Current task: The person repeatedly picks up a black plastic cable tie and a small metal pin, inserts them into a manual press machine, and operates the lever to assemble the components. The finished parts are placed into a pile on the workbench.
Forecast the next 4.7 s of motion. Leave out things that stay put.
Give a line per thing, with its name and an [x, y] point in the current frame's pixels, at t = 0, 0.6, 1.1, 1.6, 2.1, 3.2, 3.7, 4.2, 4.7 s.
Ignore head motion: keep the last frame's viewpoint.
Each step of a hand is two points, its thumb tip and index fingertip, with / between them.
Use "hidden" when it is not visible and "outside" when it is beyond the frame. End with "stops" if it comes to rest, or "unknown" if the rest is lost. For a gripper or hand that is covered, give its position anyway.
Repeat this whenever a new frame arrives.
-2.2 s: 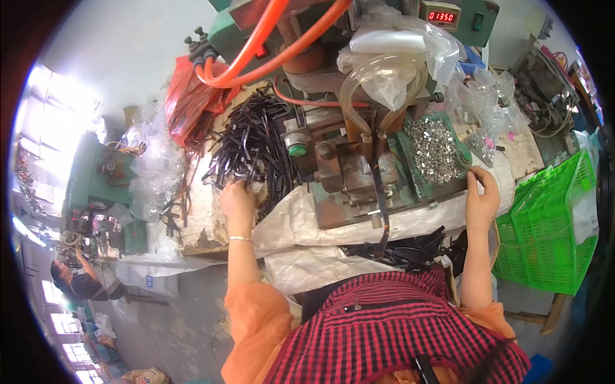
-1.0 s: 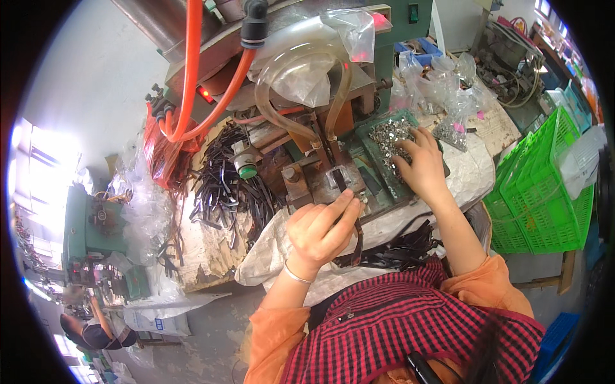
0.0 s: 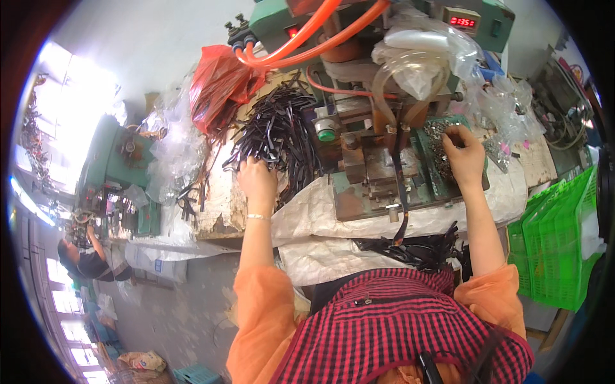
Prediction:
black plastic strip: [403, 197] [403, 197] [413, 204] hidden hidden hidden hidden hidden hidden
black plastic strip: hidden [284, 159] [345, 229] [402, 196] [402, 197] [402, 197] hidden hidden hidden
black plastic strip: hidden hidden hidden hidden hidden [291, 172] [404, 196] stops
left hand: [270, 168]/[263, 167] [287, 156]/[287, 151] [368, 201]/[361, 191] [407, 204]/[408, 199] [244, 196]/[239, 191] [299, 167]/[299, 165] [404, 203]/[405, 196] [398, 208]/[405, 200] [312, 105]/[309, 94]
right hand: [446, 138]/[447, 134] [418, 142]/[420, 129] [398, 148]/[404, 125] [450, 156]/[453, 148] [484, 155]/[480, 153] [402, 149]/[411, 131] [422, 159]/[418, 137] [444, 149]/[446, 143] [446, 137]/[447, 131]

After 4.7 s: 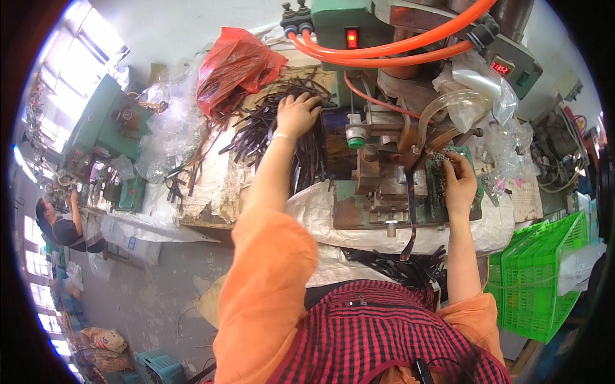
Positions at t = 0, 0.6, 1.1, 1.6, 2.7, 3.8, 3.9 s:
black plastic strip: hidden hidden [306, 175] [404, 218] [424, 239] stops
left hand: [319, 109]/[318, 98] [291, 176]/[298, 174] [297, 169]/[285, 159] [410, 208]/[410, 206] [268, 154]/[271, 147] [408, 219]/[412, 216] [408, 219]/[411, 216]
right hand: [447, 163]/[449, 157] [436, 179]/[438, 169] [407, 170]/[418, 146] [449, 183]/[453, 179] [472, 204]/[473, 197] [452, 185]/[455, 175] [452, 185]/[456, 176]

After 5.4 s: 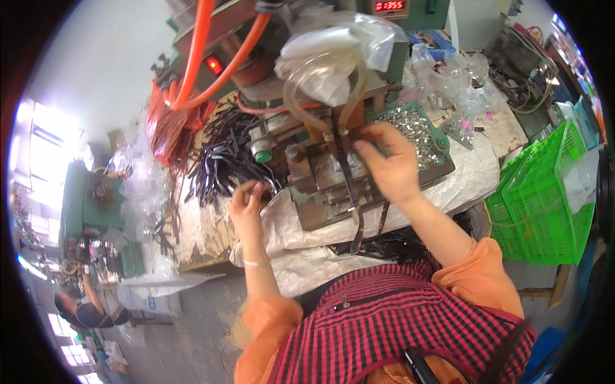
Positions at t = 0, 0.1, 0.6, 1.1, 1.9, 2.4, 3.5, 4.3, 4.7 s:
black plastic strip: [256, 195] [248, 201] [325, 237] [355, 202] [357, 204] [357, 204] hidden hidden hidden
black plastic strip: hidden hidden hidden hidden hidden [242, 185] [354, 201] stops
left hand: [249, 188]/[256, 187] [247, 195]/[262, 197] [336, 210]/[339, 206] [356, 199]/[359, 195] [244, 186]/[238, 189] [228, 177]/[242, 174] [359, 197]/[358, 197] [237, 166]/[228, 172] [233, 179]/[226, 182]
right hand: [360, 149]/[359, 138] [352, 155]/[355, 136] [353, 169]/[351, 132] [392, 148]/[396, 135] [419, 140]/[421, 135] [369, 145]/[367, 134] [397, 141]/[398, 134] [401, 133]/[401, 124] [409, 159]/[407, 149]

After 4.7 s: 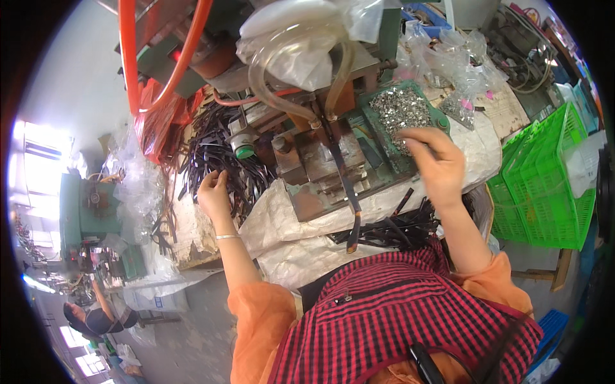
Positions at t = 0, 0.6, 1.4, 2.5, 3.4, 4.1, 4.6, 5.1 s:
black plastic strip: hidden [270, 219] [351, 185] [361, 193] hidden hidden hidden hidden
left hand: [223, 171]/[217, 175] [282, 194]/[273, 195] [349, 202]/[351, 195] [234, 187]/[230, 192] [346, 189]/[341, 189] [242, 227]/[239, 225] [238, 189]/[230, 193] [243, 184]/[240, 188]
right hand: [408, 141]/[404, 130] [336, 137]/[343, 106] [389, 120]/[389, 113] [414, 133]/[407, 124] [382, 130]/[378, 109] [443, 116]/[442, 112] [426, 120]/[426, 112] [353, 131]/[354, 118]

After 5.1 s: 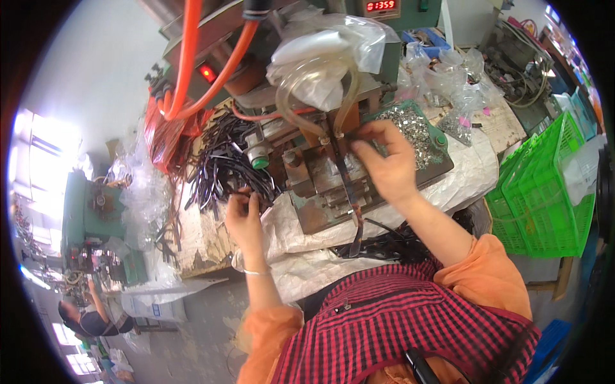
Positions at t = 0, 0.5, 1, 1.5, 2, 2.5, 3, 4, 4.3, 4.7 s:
black plastic strip: [242, 195] [292, 252] [353, 202] [359, 207] [359, 207] [359, 207] [361, 216] hidden hidden hidden
black plastic strip: hidden hidden hidden hidden hidden [238, 191] [328, 246] [355, 207] stops
left hand: [252, 196]/[250, 200] [316, 214]/[306, 214] [362, 207]/[361, 204] [226, 208]/[219, 206] [235, 210]/[233, 215] [245, 190]/[240, 186] [339, 214]/[339, 212] [229, 201]/[220, 190] [238, 191]/[234, 184] [228, 182]/[235, 178]
right hand: [358, 149]/[359, 137] [347, 161]/[352, 128] [399, 145]/[401, 138] [429, 131]/[427, 126] [444, 154]/[444, 148] [349, 152]/[352, 136] [352, 166]/[349, 133] [401, 137]/[404, 134] [425, 147]/[426, 138] [393, 149]/[392, 141]

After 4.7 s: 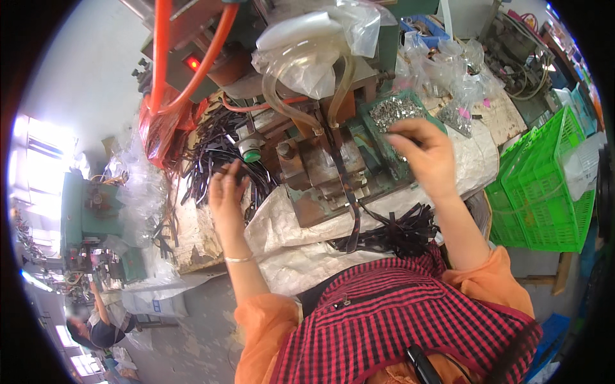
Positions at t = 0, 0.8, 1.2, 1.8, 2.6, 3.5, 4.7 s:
black plastic strip: [234, 175] [347, 195] [353, 193] [352, 198] [352, 198] hidden hidden
black plastic strip: hidden hidden hidden hidden [208, 203] [350, 193] [360, 200]
left hand: [223, 173]/[230, 170] [352, 195]/[349, 192] [357, 198]/[357, 189] [228, 174]/[220, 179] [215, 209]/[212, 203] [357, 188]/[357, 186] [214, 174]/[204, 164]
right hand: [393, 139]/[391, 130] [369, 144]/[364, 118] [406, 133]/[405, 126] [399, 115]/[399, 109] [346, 141]/[343, 121] [404, 138]/[407, 128] [435, 148]/[433, 139]

